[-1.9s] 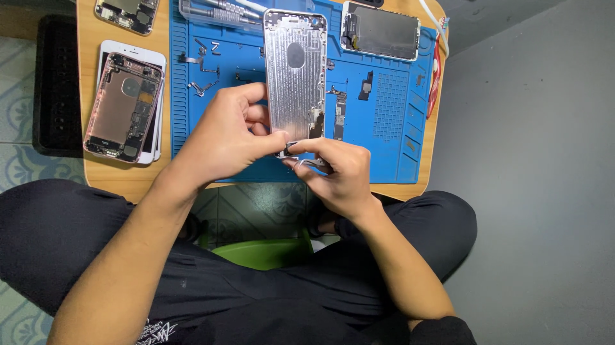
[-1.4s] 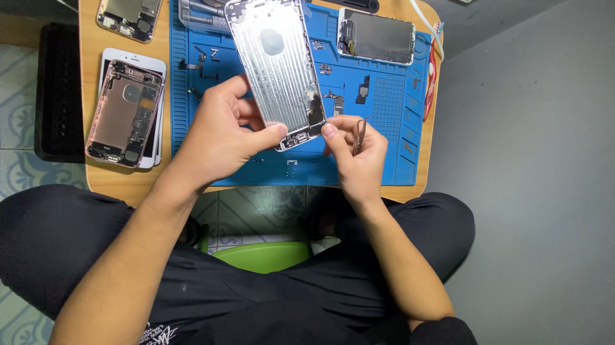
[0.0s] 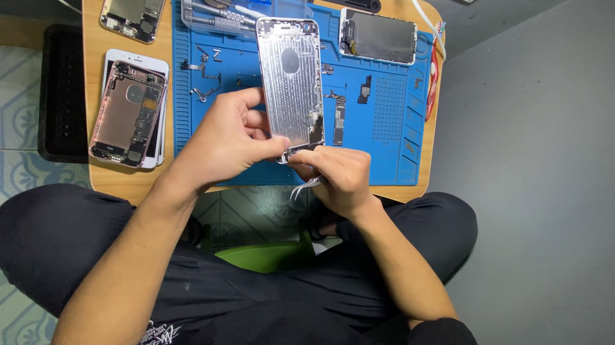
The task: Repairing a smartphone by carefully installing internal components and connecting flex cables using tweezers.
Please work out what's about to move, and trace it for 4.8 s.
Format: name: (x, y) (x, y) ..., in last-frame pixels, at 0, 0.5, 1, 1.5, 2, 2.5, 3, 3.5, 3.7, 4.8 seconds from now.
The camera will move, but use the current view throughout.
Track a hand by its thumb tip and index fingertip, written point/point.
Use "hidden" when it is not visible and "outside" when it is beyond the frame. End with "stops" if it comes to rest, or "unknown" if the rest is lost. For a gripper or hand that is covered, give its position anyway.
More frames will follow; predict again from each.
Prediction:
silver phone back housing: (291, 87) (287, 84) (273, 70) (272, 70) (282, 81) (280, 79) (271, 71) (291, 94) (284, 117) (275, 116)
curved metal tweezers: (312, 183) (321, 182) (359, 137) (331, 177) (314, 179) (335, 167) (353, 131) (368, 106) (356, 117) (362, 106)
left hand: (294, 144)/(298, 105) (292, 141)/(293, 104) (292, 129)/(281, 92) (289, 128)/(282, 93) (294, 135)/(293, 99) (291, 136)/(292, 97) (294, 122)/(278, 89) (284, 133)/(268, 60) (284, 156)/(308, 97) (281, 146)/(291, 108)
right hand: (297, 159)/(292, 162) (292, 161)/(296, 147) (322, 129)/(327, 124) (295, 156)/(308, 143) (317, 151)/(297, 152) (297, 160)/(316, 136) (320, 122)/(315, 124) (337, 112)/(334, 116) (329, 119)/(328, 123) (363, 103)/(356, 97)

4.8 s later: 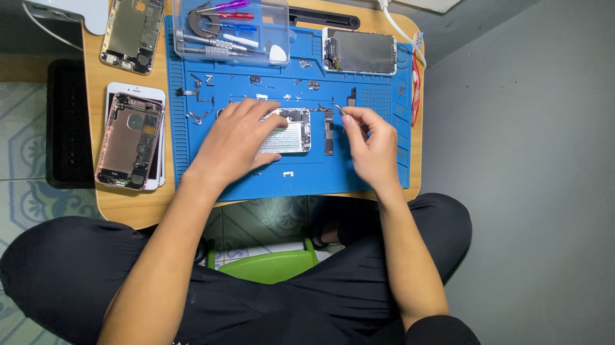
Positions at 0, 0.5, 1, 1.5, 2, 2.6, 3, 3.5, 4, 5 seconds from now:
curved metal tweezers: (347, 117) (347, 119) (358, 127) (368, 127) (419, 177) (395, 158) (371, 140) (369, 143) (367, 162) (362, 150)
left hand: (275, 159)/(281, 123) (275, 156)/(278, 134) (277, 156)/(285, 140) (286, 155)/(298, 124) (286, 157)/(297, 125) (284, 155)/(299, 123) (280, 157)/(297, 124) (285, 154)/(298, 130) stops
right hand: (348, 114)/(340, 109) (343, 115)/(337, 110) (360, 106)/(354, 96) (372, 117)/(360, 100) (421, 166)/(406, 137) (392, 151)/(387, 125) (361, 138)/(361, 123) (350, 138)/(348, 126) (346, 156)/(343, 146) (344, 142)/(338, 138)

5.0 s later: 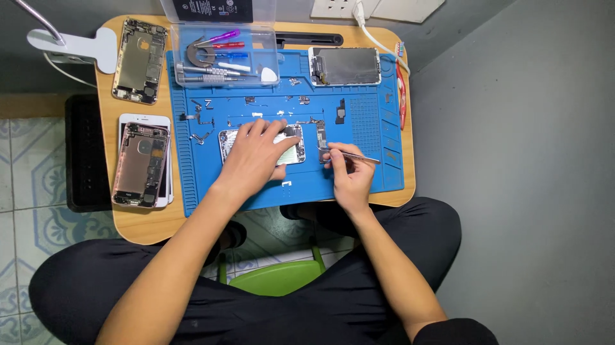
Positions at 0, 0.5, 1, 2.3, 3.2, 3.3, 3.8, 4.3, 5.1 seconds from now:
curved metal tweezers: (351, 155) (325, 146) (319, 150) (318, 138) (324, 186) (319, 193) (312, 202) (310, 203) (333, 174)
left hand: (280, 166)/(293, 142) (280, 167)/(292, 138) (281, 166)/(291, 138) (280, 166)/(292, 135) (280, 164)/(290, 135) (279, 164)/(288, 138) (292, 175)/(294, 143) (277, 152)/(275, 153) (292, 172)/(284, 179)
right hand: (334, 150)/(328, 146) (312, 135)/(305, 132) (307, 139)/(300, 135) (306, 131)/(299, 130) (308, 186)/(308, 182) (303, 194)/(301, 189) (297, 199)/(295, 199) (296, 199)/(293, 200) (313, 175)/(313, 171)

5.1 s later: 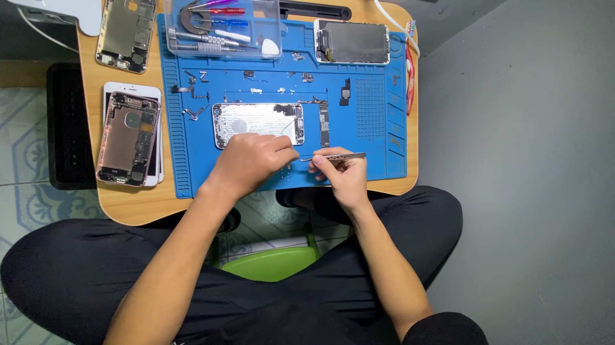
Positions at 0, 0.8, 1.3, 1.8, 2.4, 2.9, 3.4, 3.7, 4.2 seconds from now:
curved metal tweezers: (335, 157) (344, 175) (344, 175) (343, 174) (344, 174) (342, 175) (337, 169) (333, 162) (350, 150)
left hand: (291, 153)/(283, 161) (303, 147)/(307, 146) (303, 147)/(307, 146) (303, 147)/(308, 145) (302, 145)/(308, 145) (302, 147)/(308, 146) (299, 143)/(304, 139) (294, 138)/(299, 135) (297, 136)/(300, 132)
right hand: (314, 158)/(314, 154) (322, 160)/(324, 161) (321, 161)/(323, 163) (322, 160)/(323, 162) (322, 160)/(323, 161) (320, 160)/(321, 163) (317, 155)/(317, 155) (312, 150)/(313, 148) (327, 140)/(329, 140)

